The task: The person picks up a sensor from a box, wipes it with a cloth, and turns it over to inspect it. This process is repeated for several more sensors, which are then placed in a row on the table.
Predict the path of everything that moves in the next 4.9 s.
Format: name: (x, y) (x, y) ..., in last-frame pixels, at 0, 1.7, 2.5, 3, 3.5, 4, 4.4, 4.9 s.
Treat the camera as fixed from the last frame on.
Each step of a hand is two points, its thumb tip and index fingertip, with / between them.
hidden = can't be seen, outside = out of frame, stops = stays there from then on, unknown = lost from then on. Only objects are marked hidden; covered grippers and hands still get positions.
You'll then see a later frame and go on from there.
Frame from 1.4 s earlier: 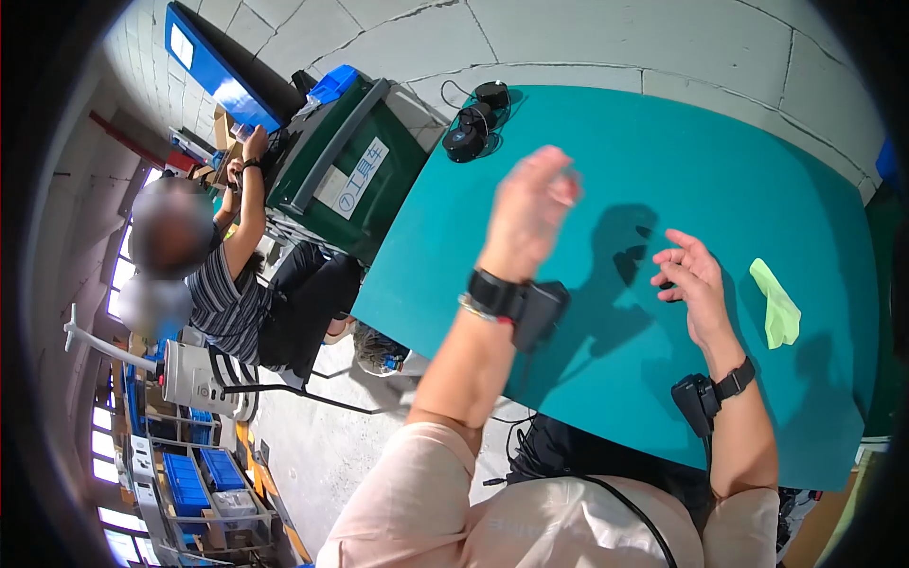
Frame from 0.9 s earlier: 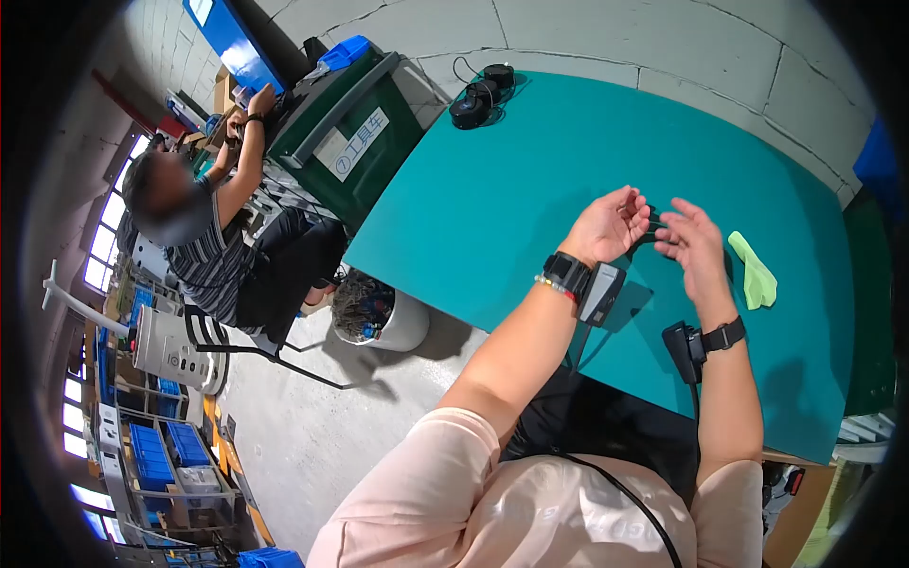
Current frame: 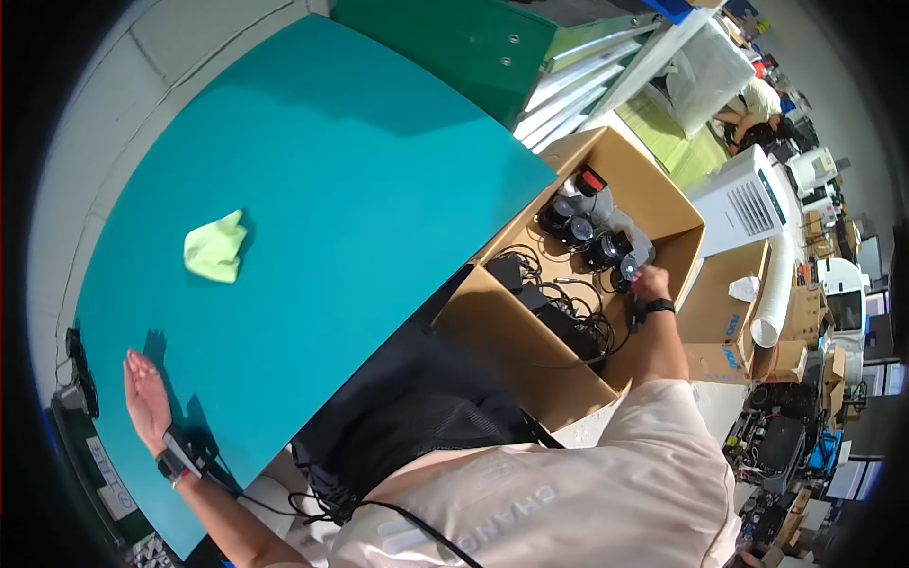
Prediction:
round black sensor with stickers and cable: (631, 267) hidden (127, 255) (181, 290) (166, 299) (200, 322) (201, 289) (196, 284)
light green cloth: (216, 248) (216, 248) (216, 248) (216, 248) (216, 248) (111, 362) (112, 336) (113, 343)

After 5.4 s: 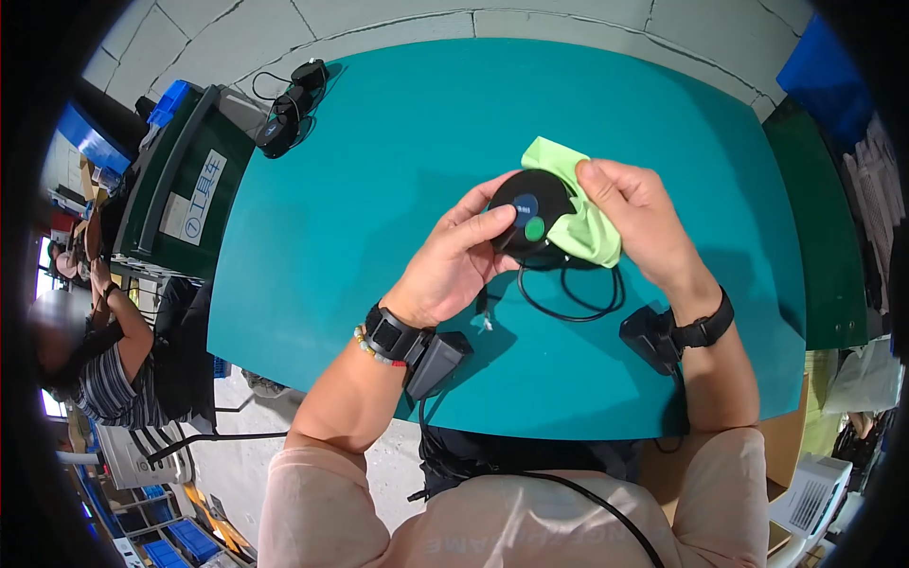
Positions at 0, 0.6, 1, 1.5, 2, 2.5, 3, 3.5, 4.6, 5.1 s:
round black sensor with stickers and cable: (531, 214) (502, 205) (467, 179) (439, 171) (441, 171) (453, 178) (459, 177) (467, 167) (514, 207) (484, 185)
light green cloth: (578, 210) (552, 225) (658, 171) (670, 185) stops
left hand: (508, 214)/(527, 184) (480, 186)/(515, 185) (446, 167)/(476, 159) (444, 172)/(450, 159) (411, 159)/(457, 164) (406, 156)/(470, 160) (404, 156)/(474, 159) (387, 156)/(492, 156) (477, 200)/(518, 174) (420, 165)/(513, 175)
right hand: (577, 167)/(573, 208) (558, 197)/(551, 177) (676, 152)/(677, 135) (612, 243)/(612, 228) (674, 150)/(666, 110) (615, 234)/(612, 219) (626, 195)/(629, 179) (639, 158)/(630, 138) (599, 188)/(576, 151) (587, 228)/(574, 216)

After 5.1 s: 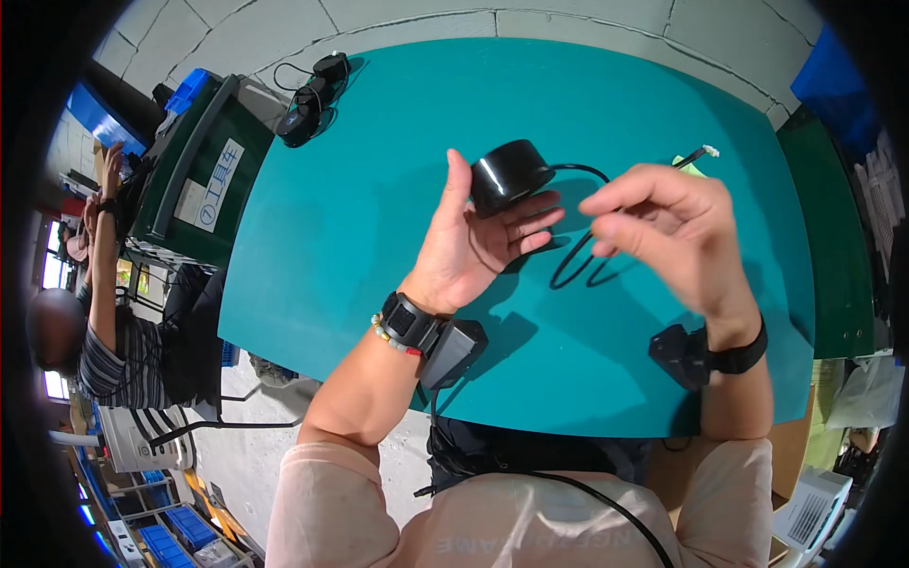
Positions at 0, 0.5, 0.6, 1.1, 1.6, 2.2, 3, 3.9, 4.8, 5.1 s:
round black sensor with stickers and cable: (508, 176) (520, 202) (524, 202) (525, 202) (325, 161) (279, 167) stops
left hand: (445, 154)/(535, 170) (493, 169)/(527, 170) (506, 182)/(522, 171) (515, 195)/(513, 170) (321, 149)/(321, 144) (268, 154)/(258, 156) (344, 82)/(386, 84) (540, 201)/(558, 204) (522, 208)/(535, 200) (539, 204)/(551, 202)
right hand: (608, 219)/(597, 207) (551, 264)/(539, 249) (561, 252)/(547, 234) (569, 219)/(600, 114) (571, 212)/(562, 192) (574, 197)/(562, 192) (578, 200)/(565, 192) (795, 459)/(790, 456) (730, 426)/(748, 427) (733, 425)/(740, 432)

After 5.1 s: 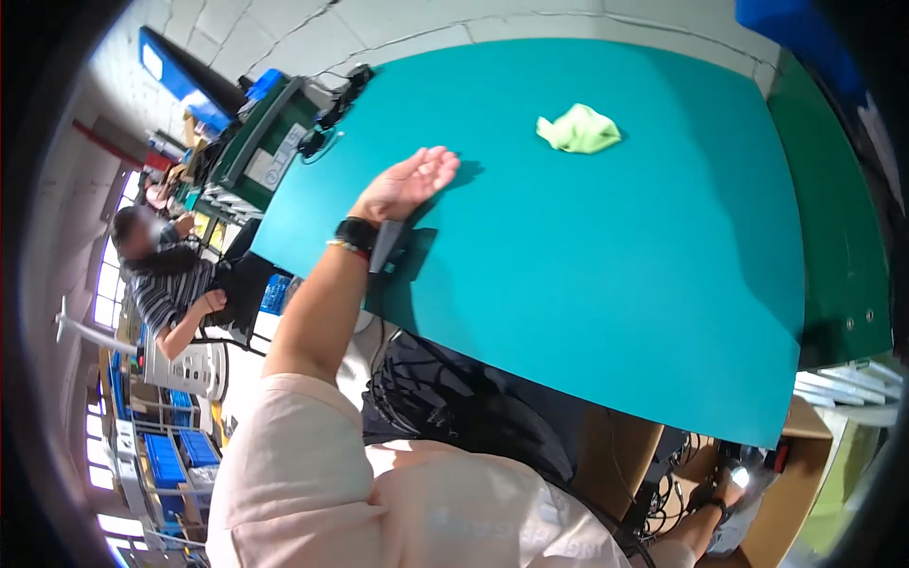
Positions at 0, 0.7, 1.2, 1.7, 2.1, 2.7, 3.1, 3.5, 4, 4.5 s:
round black sensor with cable: (743, 471) (665, 360) (388, 111) (403, 131) (406, 129) (395, 115) (391, 115) (395, 116) (378, 120) (381, 127)
left hand: (419, 148)/(443, 151) (434, 151)/(451, 156) (366, 98)/(413, 98) (388, 119)/(416, 115) (395, 138)/(417, 115) (386, 128)/(403, 112) (365, 109)/(393, 104) (376, 116)/(394, 113) (365, 113)/(391, 101) (368, 122)/(388, 117)

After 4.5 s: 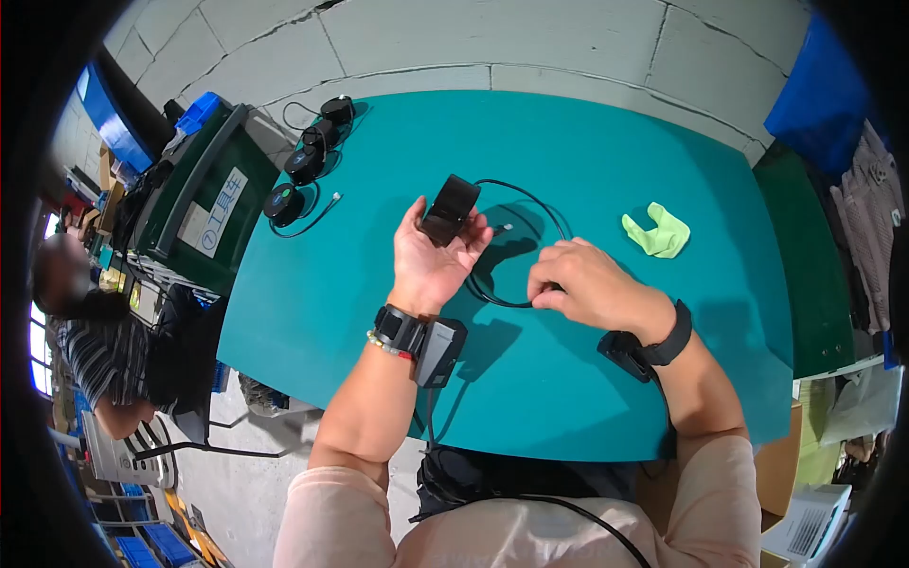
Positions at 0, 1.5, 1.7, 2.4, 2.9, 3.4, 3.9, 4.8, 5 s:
round black sensor with cable: (450, 210) (463, 199) (449, 197) (482, 202) (488, 208) (477, 207) (457, 197) (507, 213) (514, 218)
left hand: (427, 200)/(463, 197) (421, 177)/(495, 194) (408, 179)/(487, 195) (445, 179)/(511, 201) (450, 193)/(512, 202) (431, 189)/(499, 200) (413, 184)/(486, 197) (483, 234)/(512, 209) (493, 233)/(505, 210)
right hand: (543, 301)/(537, 287) (772, 155)/(738, 139) (796, 157)/(767, 120) (762, 147)/(731, 130) (743, 150)/(721, 134) (720, 147)/(687, 140) (691, 162)/(661, 118) (559, 237)/(565, 249) (557, 244)/(556, 251)

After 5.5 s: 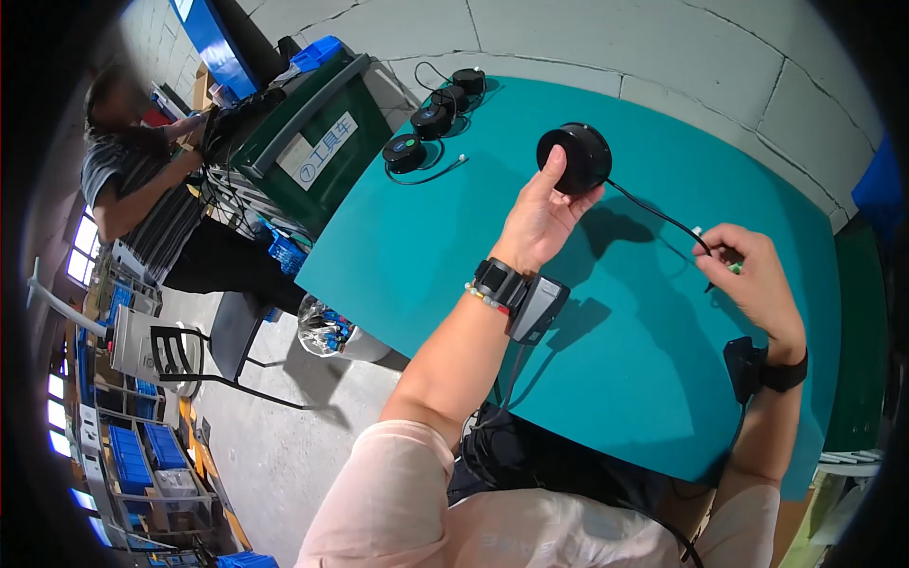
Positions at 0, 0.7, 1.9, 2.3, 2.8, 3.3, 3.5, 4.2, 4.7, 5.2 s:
round black sensor with cable: (574, 158) (586, 183) (612, 181) (600, 171) (603, 169) (629, 206) (643, 225) (664, 227) (424, 179) (377, 193)
left hand: (557, 148)/(581, 150) (562, 160)/(596, 169) (643, 221)/(600, 150) (634, 210)/(585, 142) (560, 150)/(619, 167) (643, 231)/(623, 180) (640, 241)/(621, 184) (672, 216)/(682, 219) (450, 188)/(420, 168) (395, 203)/(354, 195)
right hand: (709, 264)/(708, 258) (745, 227)/(739, 195) (631, 276)/(632, 257) (692, 237)/(675, 220) (706, 226)/(689, 211) (736, 216)/(726, 195) (791, 208)/(788, 189) (681, 244)/(697, 206) (646, 286)/(648, 246) (651, 268)/(647, 251)

